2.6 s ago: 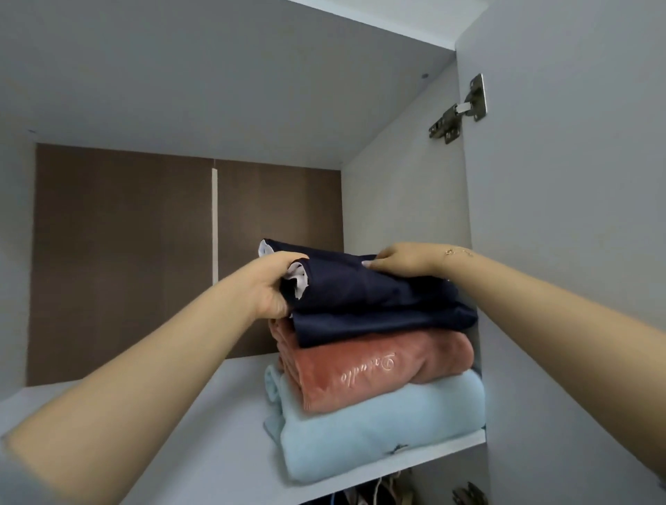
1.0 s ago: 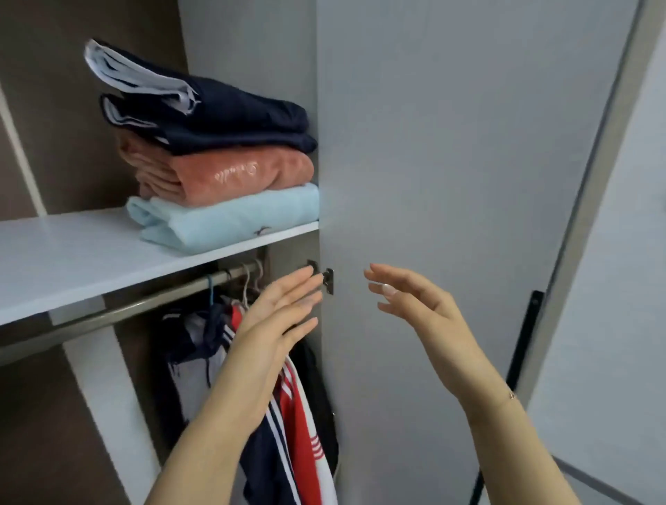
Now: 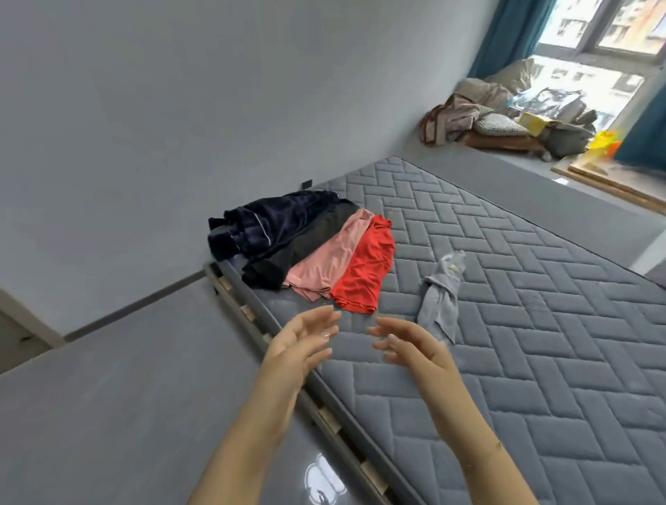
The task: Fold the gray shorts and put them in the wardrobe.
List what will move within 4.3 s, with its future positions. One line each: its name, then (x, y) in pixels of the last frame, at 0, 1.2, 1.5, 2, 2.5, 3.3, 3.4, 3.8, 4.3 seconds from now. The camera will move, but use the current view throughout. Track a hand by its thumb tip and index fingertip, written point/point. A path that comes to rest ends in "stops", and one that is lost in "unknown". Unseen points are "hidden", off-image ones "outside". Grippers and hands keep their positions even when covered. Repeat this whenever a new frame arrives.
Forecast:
gray shorts: (442, 297) (442, 297) (442, 308) (459, 303) (459, 296) (446, 301) (443, 296) (441, 289) (491, 310)
left hand: (323, 338)/(335, 310) (420, 300)/(420, 296) (436, 320)/(432, 325) (446, 288)/(447, 299) (428, 316)/(417, 314) (402, 292)/(407, 285) (401, 288)/(412, 286) (416, 243)/(420, 237) (468, 213)/(472, 212)
right hand: (388, 340)/(374, 323) (446, 309)/(462, 312) (456, 323)/(456, 323) (501, 328)/(502, 332) (458, 331)/(462, 326) (442, 351)/(445, 345) (445, 344)/(447, 340) (501, 310)/(500, 301) (638, 344)/(606, 318)

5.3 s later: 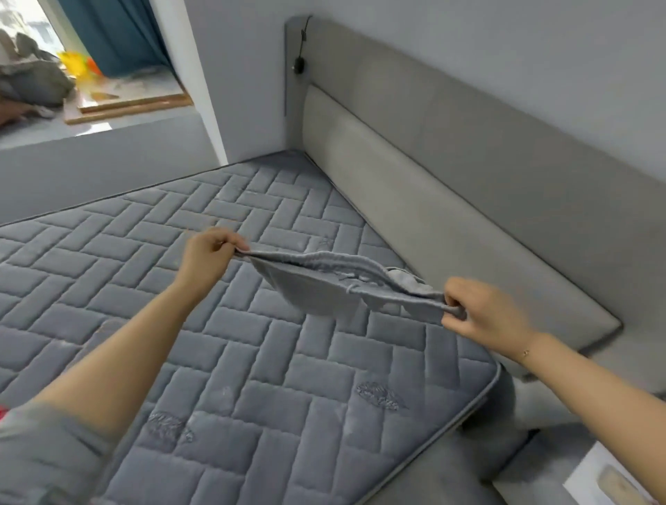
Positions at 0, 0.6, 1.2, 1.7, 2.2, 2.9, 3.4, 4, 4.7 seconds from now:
gray shorts: (338, 286) (277, 418) (273, 427) (273, 422) (257, 407) (249, 395) (250, 391) (245, 395) (262, 378)
left hand: (226, 251)/(246, 248) (139, 482)/(161, 474) outside outside outside/(215, 504) (203, 469)/(198, 475) (205, 471)/(199, 490) (207, 417)/(185, 410) (307, 437)/(287, 406)
right hand: (452, 322)/(456, 310) outside outside/(304, 504) (373, 437)/(371, 442) (328, 357)/(324, 360) (283, 359)/(280, 355) (301, 372)/(314, 370) (310, 384)/(308, 384) (308, 371)/(308, 373)

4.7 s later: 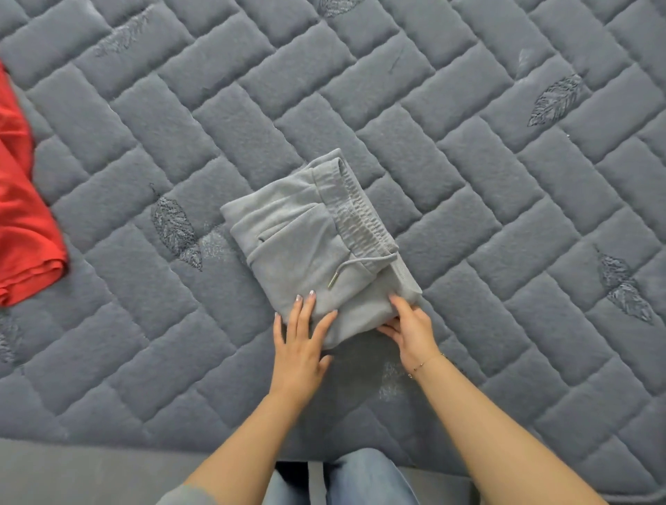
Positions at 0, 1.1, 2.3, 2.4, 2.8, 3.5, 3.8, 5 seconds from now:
gray shorts: (321, 248) (309, 235) hidden hidden hidden hidden hidden hidden
left hand: (331, 368)/(330, 313) (300, 293)/(299, 289) unknown
right hand: (387, 294)/(384, 292) (346, 311)/(337, 269) unknown

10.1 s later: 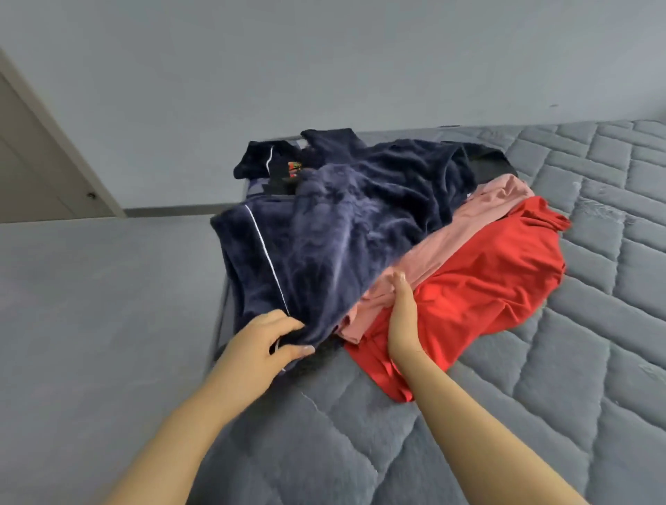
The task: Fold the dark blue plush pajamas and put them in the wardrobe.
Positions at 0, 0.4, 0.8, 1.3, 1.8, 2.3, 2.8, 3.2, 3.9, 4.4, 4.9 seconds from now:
dark blue plush pajama top: (343, 224) (373, 313) (425, 397) (418, 419) (404, 459) (394, 473) (389, 439) (562, 241) (646, 292) (474, 348) (480, 432)
left hand: (315, 348)/(312, 338) outside/(432, 502) (417, 363)/(389, 329) (409, 426)/(400, 422) (497, 376)/(485, 335) (386, 406)/(382, 377) (316, 293)/(315, 295) outside (393, 144)/(403, 119) (392, 428)/(352, 425) (304, 467)/(277, 425)
right hand: (390, 277)/(381, 276) (439, 344)/(438, 318) outside (598, 483)/(587, 455) outside (505, 481)/(509, 393) (510, 408)/(490, 383) outside (581, 374)/(599, 348) (479, 468)/(457, 406) outside

